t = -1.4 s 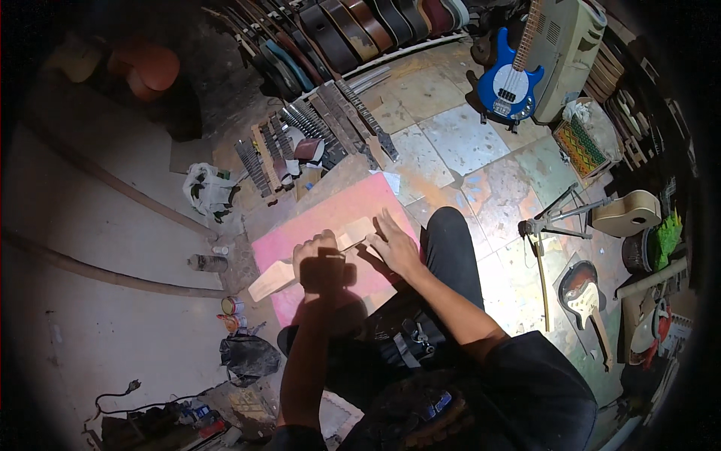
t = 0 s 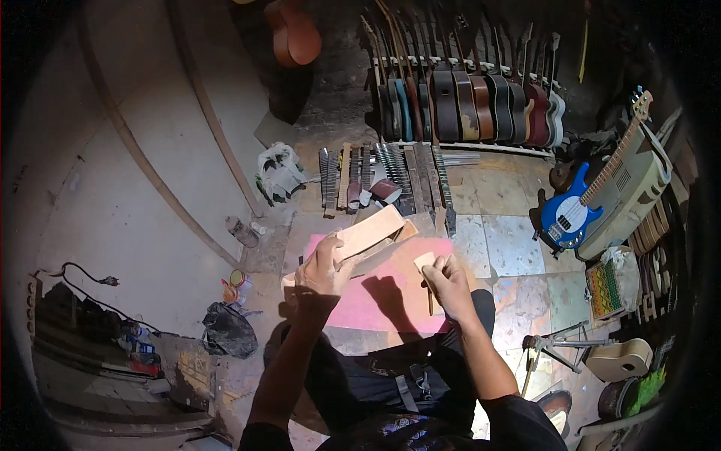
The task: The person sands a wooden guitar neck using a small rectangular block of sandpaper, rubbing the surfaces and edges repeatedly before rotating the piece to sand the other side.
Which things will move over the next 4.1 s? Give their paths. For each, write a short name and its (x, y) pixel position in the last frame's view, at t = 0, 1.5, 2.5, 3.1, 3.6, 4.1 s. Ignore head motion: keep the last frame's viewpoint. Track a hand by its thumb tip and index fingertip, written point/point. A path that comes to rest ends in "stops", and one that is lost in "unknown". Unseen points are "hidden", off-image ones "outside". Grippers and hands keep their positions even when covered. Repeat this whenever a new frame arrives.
unfinished wooden guitar body: (351, 250) (370, 260) (379, 266) stops
small rectangular sandpaper block: (426, 264) (381, 268) (385, 265) (399, 246) (407, 244) (421, 236)
left hand: (355, 259)/(335, 237) (380, 265)/(363, 248) (388, 273)/(373, 257) (381, 274)/(368, 256) (380, 273)/(369, 256) (395, 273)/(376, 256)
right hand: (422, 269)/(432, 266) (391, 279)/(376, 263) (399, 274)/(386, 254) (404, 268)/(392, 245) (415, 265)/(405, 241) (438, 260)/(421, 232)

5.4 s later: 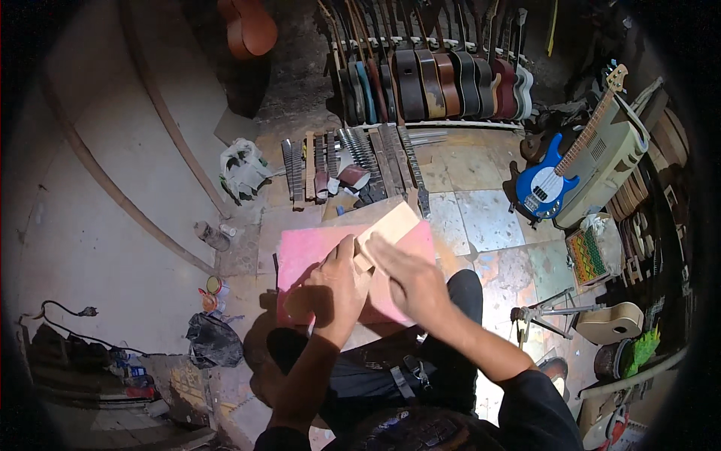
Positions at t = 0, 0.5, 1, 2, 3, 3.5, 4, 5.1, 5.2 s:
unfinished wooden guitar body: (354, 255) (351, 256) (358, 260) (365, 259) (365, 277) (357, 288) (362, 278) (357, 237) (351, 231)
small rectangular sandpaper block: (368, 248) (362, 247) (397, 234) (406, 232) (395, 256) (409, 254) (410, 247) (390, 201) (377, 210)
left hand: (364, 267)/(350, 245) (361, 266)/(344, 243) (381, 265)/(364, 242) (384, 267)/(367, 240) (384, 293)/(375, 264) (387, 302)/(378, 267) (377, 296)/(366, 259) (359, 247)/(342, 222) (357, 240)/(337, 226)
right hand: (392, 275)/(370, 245) (382, 271)/(363, 243) (415, 264)/(393, 232) (426, 260)/(405, 232) (431, 274)/(402, 253) (438, 270)/(415, 253) (424, 274)/(413, 240) (393, 235)/(391, 194) (373, 246)/(374, 201)

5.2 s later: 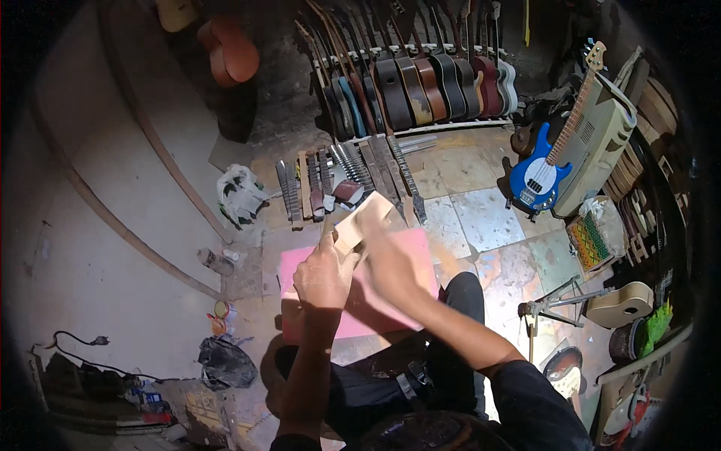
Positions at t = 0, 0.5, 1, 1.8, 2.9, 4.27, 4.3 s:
unfinished wooden guitar body: (344, 246) (326, 242) (325, 252) (333, 254) (336, 253) (298, 255) (298, 255)
small rectangular sandpaper block: (366, 223) (360, 202) (342, 233) (409, 198) (385, 218) (361, 299) (363, 301)
left hand: (350, 254)/(330, 242) (339, 252)/(320, 245) (342, 260)/(317, 251) (348, 266)/(322, 254) (338, 268)/(316, 248) (285, 278)/(275, 254) (284, 277)/(273, 253)
right hand: (366, 259)/(362, 215) (360, 246)/(349, 215) (371, 255)/(335, 229) (414, 211)/(407, 187) (399, 254)/(383, 202) (377, 307)/(361, 270) (379, 309)/(364, 275)

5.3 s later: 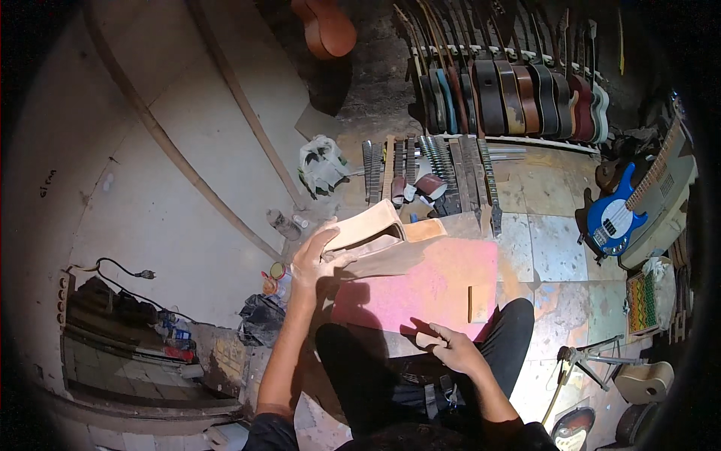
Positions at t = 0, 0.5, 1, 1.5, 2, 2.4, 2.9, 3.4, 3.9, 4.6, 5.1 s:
unfinished wooden guitar body: (366, 241) (363, 247) (366, 254) (378, 260) (377, 258) (374, 264) (373, 266) (374, 272) (379, 297) (383, 312) (381, 305)
small rectangular sandpaper block: (427, 339) (436, 335) (422, 245) (419, 223) (416, 233) (418, 246) (419, 248) (413, 257) (428, 278) (457, 288) (437, 281)
left hand: (352, 256)/(333, 228) (354, 257)/(320, 238) (361, 263)/(349, 244) (385, 256)/(379, 245) (380, 254)/(376, 245) (356, 266)/(352, 261) (365, 268)/(351, 258) (360, 274)/(354, 270) (381, 314)/(380, 299) (390, 342)/(392, 322) (380, 325)/(377, 307)
right hand: (435, 347)/(433, 324) (443, 349)/(433, 329) (433, 281)/(421, 248) (433, 263)/(414, 228) (428, 266)/(411, 228) (424, 263)/(416, 239) (432, 264)/(423, 242) (423, 276)/(415, 253) (429, 301)/(422, 277) (461, 306)/(452, 286) (447, 297)/(439, 270)

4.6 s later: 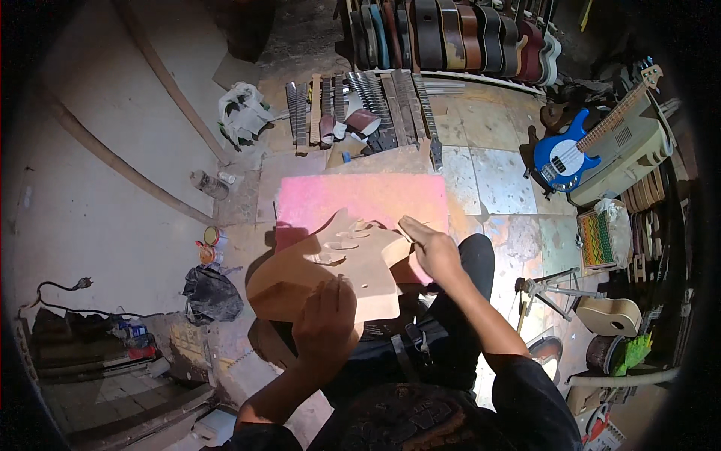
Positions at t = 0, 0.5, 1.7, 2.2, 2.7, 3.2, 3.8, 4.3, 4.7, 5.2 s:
unfinished wooden guitar body: (330, 271) (326, 264) (321, 239) (320, 235) (316, 234) (320, 235) (319, 233) stops
small rectangular sandpaper block: (407, 229) (385, 224) (354, 228) (364, 221) (372, 218) (360, 201) (350, 224) (355, 220) (354, 221) (364, 212)
left hand: (344, 304)/(342, 282) (330, 287)/(322, 267) (316, 255)/(301, 246) (321, 249)/(312, 235) (323, 247)/(315, 232) (323, 238)/(318, 240) (311, 258)/(298, 241) (319, 253)/(302, 238) (319, 251)/(304, 238) (319, 234)/(306, 230)
right hand: (415, 249)/(401, 227) (398, 241)/(386, 212) (372, 258)/(352, 217) (385, 261)/(364, 214) (384, 262)/(359, 217) (383, 246)/(355, 198) (367, 249)/(347, 211) (371, 243)/(349, 203) (367, 254)/(350, 210) (379, 242)/(359, 203)

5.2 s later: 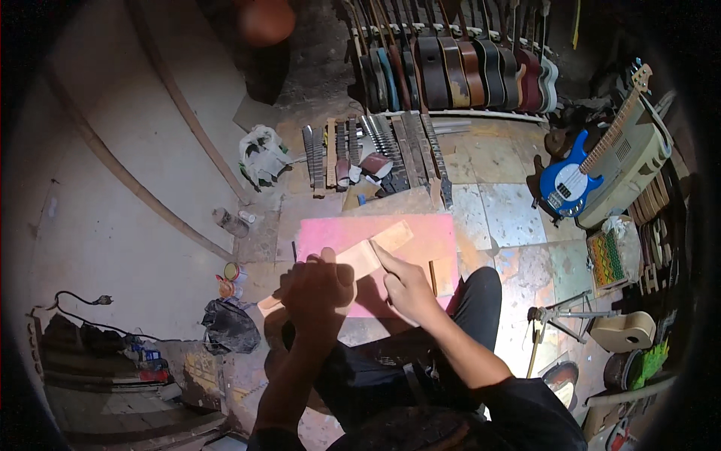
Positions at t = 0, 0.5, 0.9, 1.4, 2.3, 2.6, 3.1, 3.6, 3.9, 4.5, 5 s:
small rectangular sandpaper block: (377, 250) (373, 238) (387, 228) (390, 230) (399, 224) (390, 233) (404, 225) (401, 222) (400, 221) (391, 226) (400, 216)
left hand: (337, 269)/(326, 266) (359, 262)/(345, 248) (351, 258)/(339, 246) (311, 276)/(305, 268) (323, 270)/(314, 264) (326, 270)/(317, 260) (331, 268)/(322, 265) (340, 264)/(326, 261) (321, 260)/(317, 256) (315, 260)/(318, 255) (316, 255)/(317, 252)
right hand: (390, 276)/(373, 242) (395, 269)/(373, 234) (399, 259)/(380, 222) (399, 251)/(387, 227) (395, 248)/(390, 224) (391, 253)/(384, 232) (401, 247)/(395, 226) (400, 249)/(394, 225) (399, 246)/(392, 223) (387, 247)/(382, 227) (403, 239)/(393, 215)

